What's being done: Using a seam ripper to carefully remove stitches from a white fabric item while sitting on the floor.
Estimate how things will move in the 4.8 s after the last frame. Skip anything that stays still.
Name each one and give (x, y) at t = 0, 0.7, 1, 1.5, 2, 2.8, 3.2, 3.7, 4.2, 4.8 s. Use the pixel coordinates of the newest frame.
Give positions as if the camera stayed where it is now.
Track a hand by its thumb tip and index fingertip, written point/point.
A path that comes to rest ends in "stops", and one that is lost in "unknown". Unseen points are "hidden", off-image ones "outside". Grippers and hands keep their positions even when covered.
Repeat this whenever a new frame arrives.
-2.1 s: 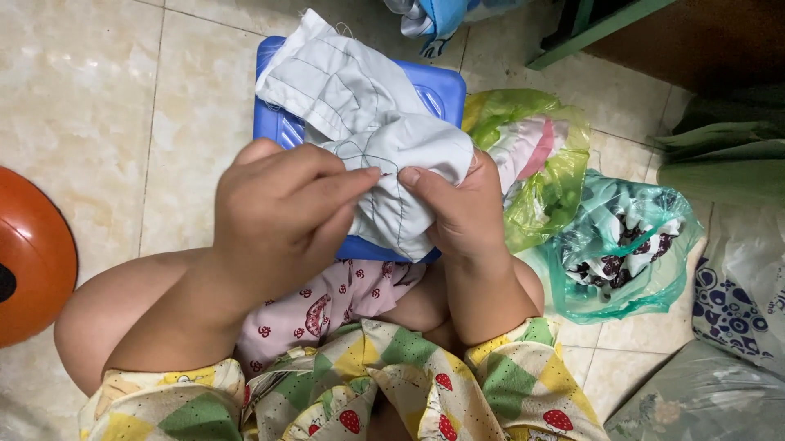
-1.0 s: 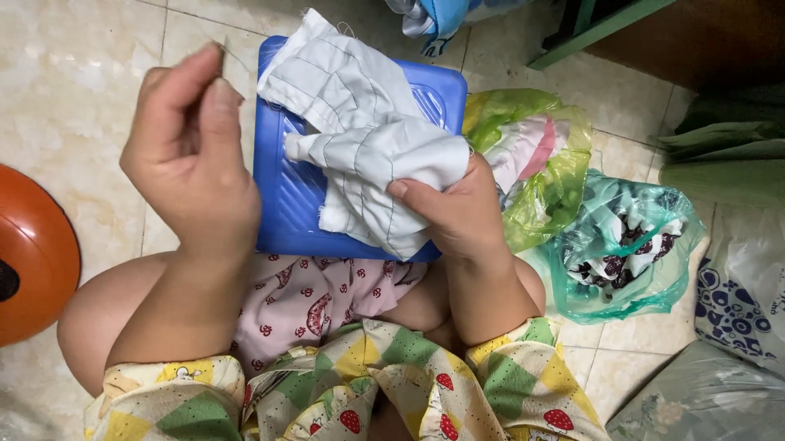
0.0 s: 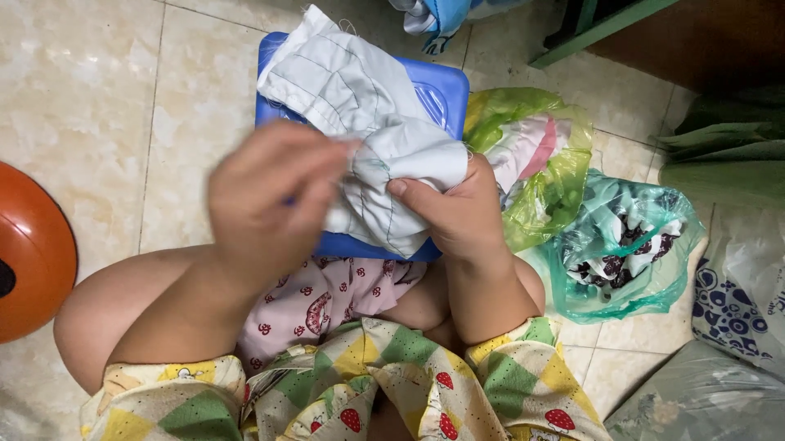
seam ripper with cream handle: (380, 170) (382, 171) (381, 172) (379, 173) (380, 173) (382, 173) (251, 73) (378, 174) (237, 73) (383, 176)
left hand: (332, 162)/(346, 147) (353, 186)/(375, 174) (347, 179)/(364, 161) (351, 187)/(371, 176) (327, 158)/(339, 145) (353, 187)/(375, 176) (259, 104)/(259, 74) (349, 190)/(371, 176) (251, 110)/(254, 84) (353, 191)/(375, 179)

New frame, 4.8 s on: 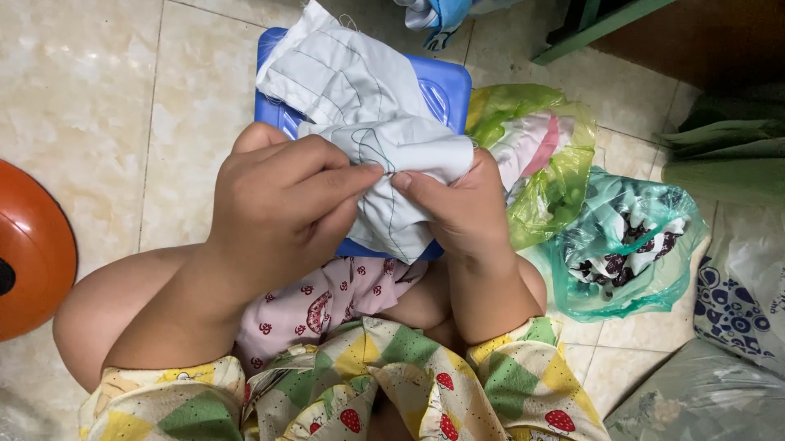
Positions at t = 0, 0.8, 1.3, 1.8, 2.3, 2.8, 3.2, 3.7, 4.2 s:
seam ripper with cream handle: (385, 174) (382, 171) (363, 169) (347, 167) (321, 114) (322, 107) (325, 109) (325, 96) (372, 162)
left hand: (355, 189)/(378, 176) (350, 185)/(373, 173) (336, 161)/(348, 144) (369, 174)/(379, 145) (351, 111)/(349, 121) (348, 102)/(350, 110) (352, 104)/(354, 113) (331, 102)/(337, 92) (356, 172)/(366, 157)
right hand: (405, 183)/(401, 157) (405, 185)/(402, 155) (392, 192)/(389, 162) (375, 206)/(373, 184) (364, 171)/(366, 160) (361, 165)/(365, 148) (363, 163)/(366, 147) (371, 153)/(378, 134) (413, 166)/(418, 136)

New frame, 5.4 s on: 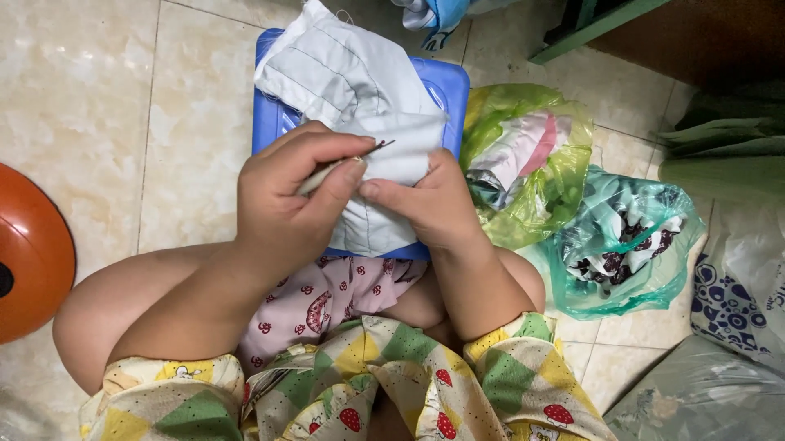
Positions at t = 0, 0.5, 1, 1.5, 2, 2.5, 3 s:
seam ripper with cream handle: (334, 169) (277, 154) (349, 183) (381, 165) (381, 166) (382, 167) hidden
left hand: (358, 169)/(366, 144) (310, 134)/(312, 109) (345, 175)/(366, 156) (352, 183)/(375, 165) (240, 104)/(238, 74) (351, 185)/(374, 168) (347, 168)/(363, 149)
right hand: (373, 194)/(373, 160) (382, 194)/(382, 166) (405, 180)/(410, 142) (412, 177)/(420, 137) (404, 182)/(407, 147) (410, 176)/(413, 142) (396, 191)/(401, 145)

